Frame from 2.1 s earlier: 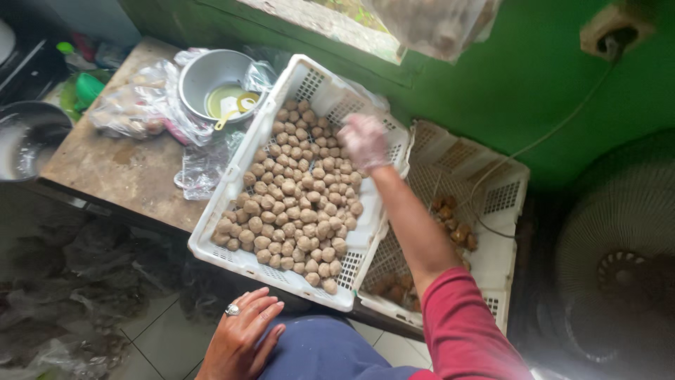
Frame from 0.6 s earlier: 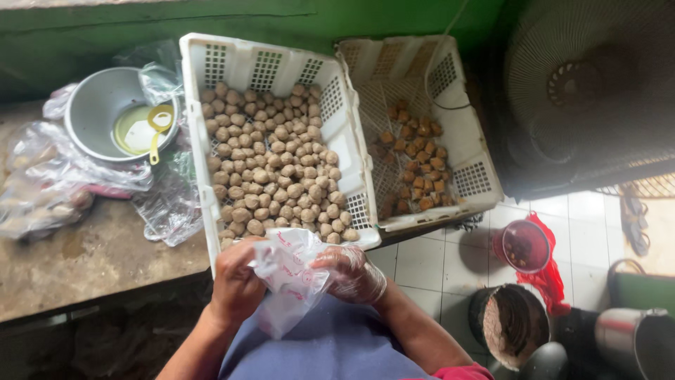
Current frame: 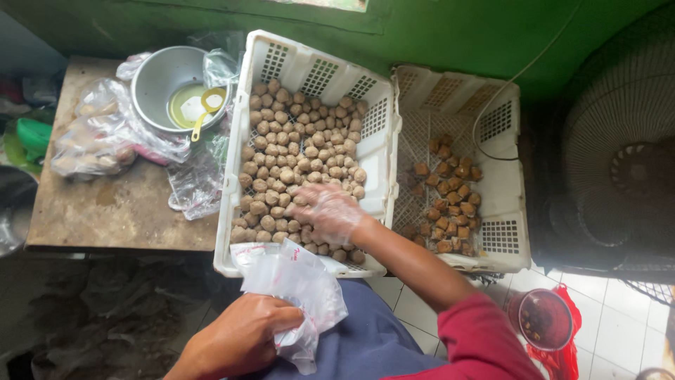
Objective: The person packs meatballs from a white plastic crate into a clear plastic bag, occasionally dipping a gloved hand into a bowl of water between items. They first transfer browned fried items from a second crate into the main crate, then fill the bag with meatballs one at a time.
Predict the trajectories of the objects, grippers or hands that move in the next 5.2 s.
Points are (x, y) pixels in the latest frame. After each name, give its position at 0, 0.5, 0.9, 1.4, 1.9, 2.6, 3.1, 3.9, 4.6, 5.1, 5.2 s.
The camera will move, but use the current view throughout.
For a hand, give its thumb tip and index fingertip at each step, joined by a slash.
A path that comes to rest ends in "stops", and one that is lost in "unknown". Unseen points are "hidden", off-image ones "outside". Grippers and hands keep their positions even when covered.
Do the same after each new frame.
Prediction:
clear plastic bag with red print: (296, 292) (268, 262) (272, 259) (274, 264) (283, 251) (281, 241) (285, 242) (288, 244) (285, 243) (293, 242) (292, 242)
bunch of browned fried pieces: (448, 198) (448, 198) (448, 198) (448, 198) (450, 195) (442, 177) (432, 159) (452, 131) (437, 134) (438, 130) (437, 136)
left hand: (272, 341)/(283, 329) (246, 305)/(256, 262) (256, 297)/(258, 262) (248, 305)/(259, 268) (275, 271)/(273, 256) (298, 264)/(297, 248) (288, 267)/(292, 248) (287, 270)/(293, 251) (290, 262)/(293, 249) stops
right hand: (311, 234)/(291, 212) (300, 210)/(290, 201) (285, 153)/(291, 138) (275, 199)/(272, 175) (468, 193)/(475, 201) (464, 150)/(461, 166) (448, 121)/(458, 131) (415, 109)/(419, 113) (424, 256)/(399, 255) (432, 155)/(437, 137) (443, 150)/(461, 135)

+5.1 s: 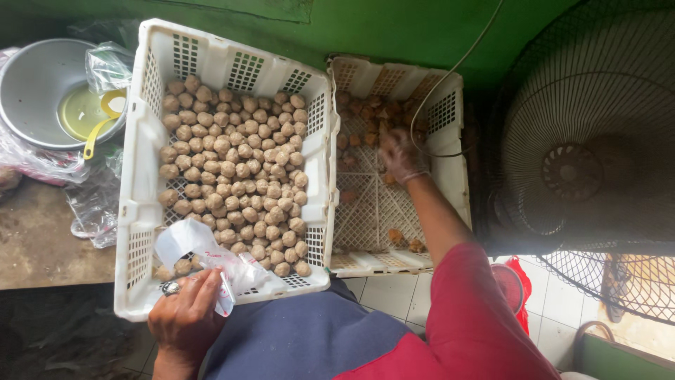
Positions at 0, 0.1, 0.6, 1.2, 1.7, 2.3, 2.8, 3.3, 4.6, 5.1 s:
clear plastic bag with red print: (216, 262) (213, 263) (237, 257) (215, 245) (221, 247) (235, 258) (239, 253) (241, 250) (253, 251) (233, 251)
bunch of browned fried pieces: (380, 119) (380, 124) (379, 121) (377, 124) (379, 128) (320, 126) (383, 121) (383, 122) (265, 121) (255, 128)
left hand: (216, 280)/(218, 271) (217, 283)/(220, 271) (246, 289)/(256, 262) (207, 281)/(216, 252) (214, 279)/(219, 255) (238, 287)/(247, 262) (237, 285)/(244, 259) (238, 286)/(244, 256) (251, 274)/(260, 256) (229, 281)/(225, 252)
right hand: (375, 146)/(379, 126) (386, 140)/(404, 123) (364, 146)/(402, 121) (335, 158)/(346, 139) (344, 165)/(348, 143) (318, 138)/(310, 122) (336, 130)/(342, 99) (323, 127)/(328, 86) (279, 114)/(284, 89) (329, 176)/(335, 139)

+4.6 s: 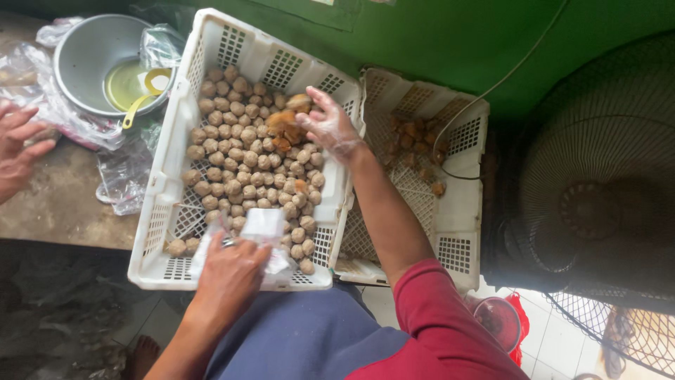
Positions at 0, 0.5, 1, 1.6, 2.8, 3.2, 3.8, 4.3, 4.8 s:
clear plastic bag with red print: (259, 241) (241, 237) (241, 238) (228, 231) (234, 240) (229, 231) (240, 234) (229, 240) (234, 240)
bunch of browned fried pieces: (290, 118) (279, 123) (279, 123) (386, 184) (291, 129) (392, 210) (296, 134) (291, 125) (291, 125)
left hand: (254, 262)/(266, 247) (232, 265)/(233, 236) (233, 265)/(234, 236) (237, 264)/(236, 237) (225, 265)/(232, 240) (238, 267)/(236, 237) (233, 269)/(235, 238) (225, 268)/(230, 241) (225, 268)/(231, 241)
right hand: (306, 114)/(314, 91) (342, 181)/(353, 147) (345, 200)/(348, 170) (379, 171)/(379, 161) (376, 245)/(371, 231) (385, 209)/(384, 197) (357, 142)/(358, 123) (386, 240)/(379, 233) (387, 225)/(388, 224)

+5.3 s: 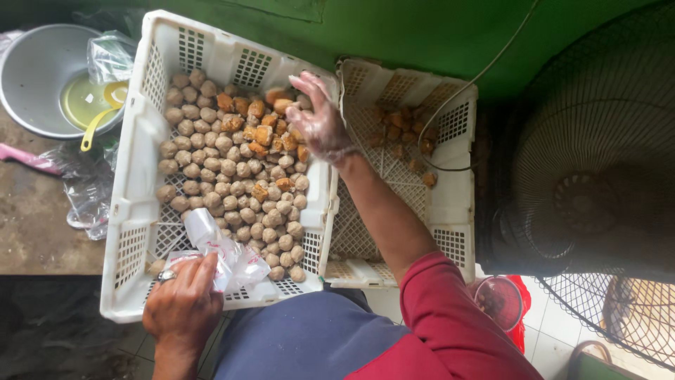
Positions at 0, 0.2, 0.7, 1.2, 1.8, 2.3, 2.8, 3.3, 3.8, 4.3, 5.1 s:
bunch of browned fried pieces: (283, 108) (266, 125) (266, 125) (266, 125) (273, 139) (265, 137) (327, 127) (265, 131) (265, 131) (359, 146) (263, 129)
right hand: (294, 112)/(299, 92) (358, 115)/(369, 100) (360, 140)/(369, 107) (373, 161)/(373, 148) (320, 155)/(335, 123) (345, 215)/(334, 200) (335, 149)/(338, 118) (376, 209)/(377, 190) (357, 227)/(350, 211) (354, 146)/(358, 124) (398, 127)/(413, 112)

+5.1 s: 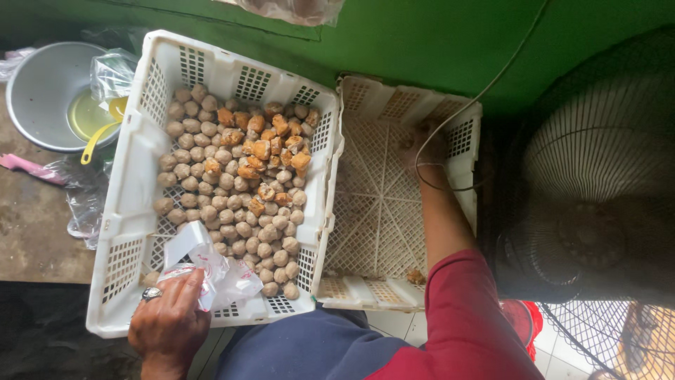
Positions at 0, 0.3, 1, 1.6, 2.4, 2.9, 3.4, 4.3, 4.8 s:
clear plastic bag with red print: (214, 270) (217, 269) (218, 270) (204, 263) (205, 265) (207, 272) (201, 271) (203, 283) (208, 283)
bunch of browned fried pieces: (264, 144) (264, 144) (264, 144) (264, 144) (295, 129) (266, 144) stops
left hand: (194, 300)/(199, 269) (194, 302)/(200, 269) (196, 302)/(201, 269) (208, 298)/(206, 266) (207, 302)/(206, 271) (206, 299)/(207, 272) (215, 300)/(210, 276) (228, 318)/(210, 316) (230, 324)/(212, 309)
right hand: (402, 142)/(417, 127) (403, 141)/(416, 131) (399, 145)/(414, 133) (376, 204)/(381, 178) (300, 120)/(311, 93) (404, 222)/(408, 201) (340, 167)/(348, 149) (322, 318)/(329, 306) (323, 332)/(327, 324)

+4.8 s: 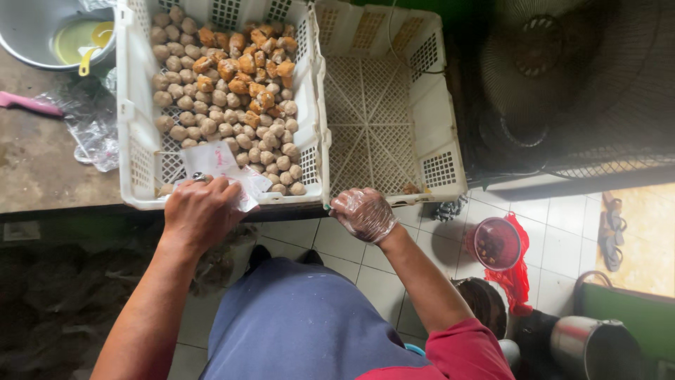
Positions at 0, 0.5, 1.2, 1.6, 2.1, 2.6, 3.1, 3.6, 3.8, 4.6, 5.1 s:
clear plastic bag with red print: (224, 172) (227, 177) (227, 176) (239, 185) hidden hidden hidden hidden hidden hidden hidden
blue plastic colander of meatballs: hidden hidden outside outside outside outside outside outside (399, 371) (293, 283) (231, 183)
left hand: (250, 211)/(231, 197) (202, 161)/(196, 160) (213, 191)/(199, 189) (262, 185)/(270, 174) (303, 294)/(308, 292) (351, 348)/(355, 335) (425, 379)/(421, 353) (424, 346)/(409, 348) (411, 320)/(394, 323) (180, 304)/(185, 276) (162, 124)/(141, 99)
right hand: (333, 215)/(335, 206) (365, 225)/(384, 207) (355, 331)/(372, 321) outside outside outside outside outside outside (456, 266)/(450, 243) (395, 166)/(380, 152)

